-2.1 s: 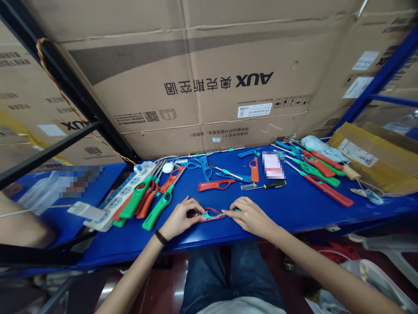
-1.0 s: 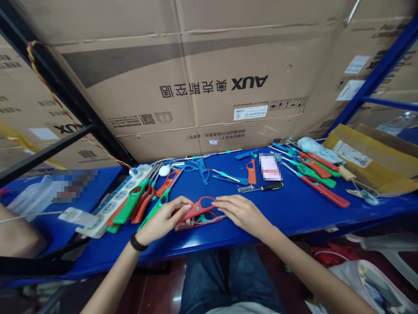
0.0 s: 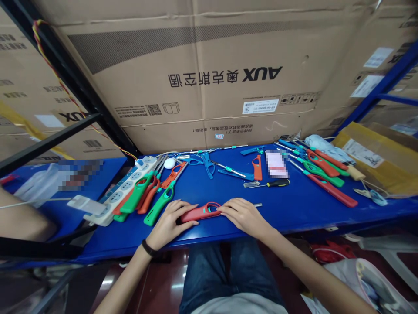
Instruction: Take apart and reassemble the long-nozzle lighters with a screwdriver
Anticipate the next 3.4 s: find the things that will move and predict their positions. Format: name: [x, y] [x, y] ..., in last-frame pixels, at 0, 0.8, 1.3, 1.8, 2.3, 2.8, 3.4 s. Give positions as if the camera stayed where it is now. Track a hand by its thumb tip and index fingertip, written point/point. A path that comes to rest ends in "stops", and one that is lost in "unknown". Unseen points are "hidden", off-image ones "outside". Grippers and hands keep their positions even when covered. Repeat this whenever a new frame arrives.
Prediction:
red lighter body with metal nozzle: [214, 214] [214, 214] [214, 212] [215, 213] [217, 213] [219, 213] [226, 210]
red lighter casing half: [199, 213] [199, 213] [198, 212] [200, 212] [203, 214] [206, 214] [211, 212]
left hand: [196, 224]/[198, 206] [192, 223]/[193, 207] [194, 222]/[195, 209] [193, 221]/[196, 207] [197, 220]/[195, 212] [207, 220]/[202, 215] [220, 221]/[214, 213]
right hand: [223, 213]/[218, 210] [223, 215]/[216, 212] [221, 213]/[215, 211] [223, 216]/[216, 210] [224, 214]/[219, 208] [220, 215]/[215, 208] [225, 202]/[230, 206]

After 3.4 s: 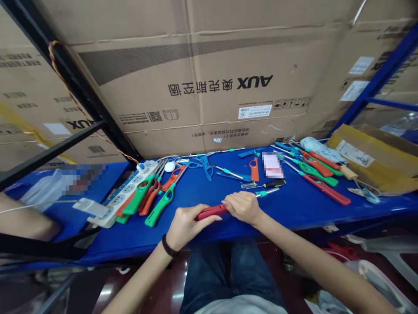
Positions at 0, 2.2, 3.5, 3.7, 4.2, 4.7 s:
red lighter body with metal nozzle: [223, 209] [229, 233] [236, 193] [231, 194] [228, 205] [224, 210]
red lighter casing half: [209, 211] [223, 234] [224, 211] [222, 215] [221, 221] [216, 238]
small teal plastic trigger: hidden hidden [235, 205] [231, 209] [230, 219] hidden
left hand: [218, 220]/[212, 213] [235, 232]/[241, 217] [231, 223]/[232, 213] [231, 221]/[235, 216] [231, 224]/[233, 216] [217, 215]/[228, 245]
right hand: [222, 201]/[227, 206] [230, 200]/[221, 213] [237, 190]/[230, 189] [225, 198]/[223, 194] [227, 198]/[220, 197] [229, 193]/[216, 191]

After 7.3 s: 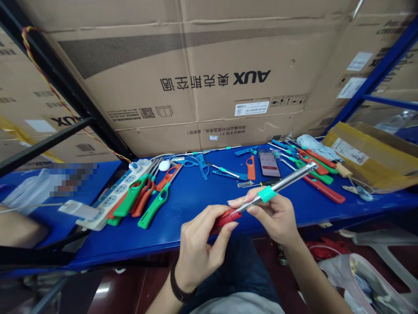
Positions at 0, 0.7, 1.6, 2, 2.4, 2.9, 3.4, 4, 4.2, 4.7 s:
red lighter body with metal nozzle: [233, 215] [243, 234] [248, 242] [248, 250] [252, 252] [252, 251] [253, 252] [254, 245] [254, 246] [257, 263]
red lighter casing half: [220, 222] [228, 234] [232, 235] [233, 243] [234, 247] [237, 241] [238, 241] [236, 240] [236, 242] [238, 257]
left hand: [231, 225]/[234, 214] [247, 246]/[241, 220] [259, 255]/[250, 221] [259, 277]/[246, 233] [257, 275]/[249, 235] [251, 261]/[259, 240] [251, 252]/[258, 238] [266, 261]/[247, 224] [270, 269]/[246, 220] [274, 286]/[244, 219]
right hand: [246, 208]/[243, 202] [259, 230]/[257, 220] [281, 252]/[273, 248] [282, 253]/[283, 228] [293, 262]/[290, 254] [284, 246]/[285, 231] [284, 241]/[285, 225] [295, 245]/[297, 234] [287, 247]/[298, 229] [326, 282]/[320, 256]

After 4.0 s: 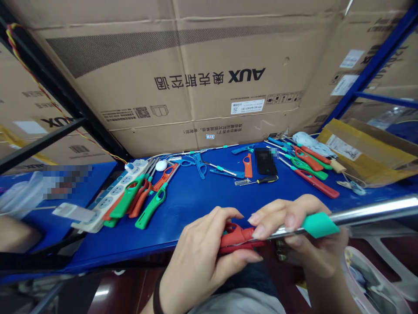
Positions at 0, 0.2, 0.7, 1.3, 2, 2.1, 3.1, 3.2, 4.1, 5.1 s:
red lighter body with metal nozzle: [248, 242] [248, 242] [250, 258] [246, 257] [239, 239] [239, 234] [241, 215] [241, 209] [223, 194] [227, 195]
red lighter casing half: [231, 237] [231, 239] [232, 252] [228, 250] [224, 234] [225, 231] [222, 225] [223, 220] [212, 205] [216, 200]
small teal plastic trigger: hidden hidden hidden hidden hidden hidden [231, 232] [234, 225] [219, 205] [220, 209]
left hand: [261, 256]/[242, 221] [264, 264]/[241, 217] [268, 280]/[239, 216] [242, 252]/[234, 211] [245, 246]/[239, 220] [246, 246]/[244, 225] [237, 239]/[236, 229] [234, 239]/[233, 222] [223, 219]/[217, 213] [215, 206]/[211, 215]
right hand: [288, 239]/[289, 228] [279, 242]/[289, 224] [314, 274]/[308, 249] [297, 285]/[293, 255] [266, 233]/[264, 219] [262, 225]/[259, 213] [250, 214]/[264, 194] [252, 203]/[266, 186] [229, 186]/[236, 175] [235, 188]/[241, 184]

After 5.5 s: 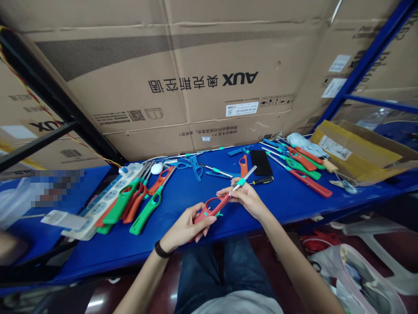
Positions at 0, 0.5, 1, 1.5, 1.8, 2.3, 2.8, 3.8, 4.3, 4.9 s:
red lighter body with metal nozzle: [223, 201] [214, 196] [214, 193] [210, 197] [209, 197] [211, 200] stops
red lighter casing half: [208, 211] [202, 204] [201, 198] [189, 191] stops
left hand: [218, 217]/[210, 218] [210, 209]/[204, 209] [202, 204]/[200, 195] [190, 194]/[187, 189] [200, 206]/[199, 196] [198, 209]/[199, 199] [197, 208]/[198, 199] [197, 209]/[199, 200] [197, 209]/[197, 198] [200, 209]/[202, 205]
right hand: [228, 190]/[233, 185] [218, 190]/[224, 184] [223, 181]/[222, 184] [219, 184]/[220, 183] [219, 184]/[225, 182] [228, 195]/[230, 193] [220, 198]/[217, 198] [225, 200]/[215, 199] [221, 203]/[212, 195] [219, 218]/[215, 216]

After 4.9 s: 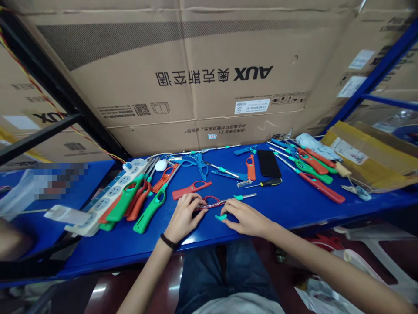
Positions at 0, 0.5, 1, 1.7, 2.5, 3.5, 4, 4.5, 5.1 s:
small teal plastic trigger: [221, 216] [216, 199] [214, 195] [212, 196] [203, 191] [203, 194] [209, 199] [210, 203] [209, 203]
right hand: [225, 220]/[221, 218] [217, 203]/[214, 198] [210, 197]/[206, 195] [209, 201]/[209, 194] [207, 191]/[205, 189] [208, 195]/[208, 194] [217, 200]/[216, 201] stops

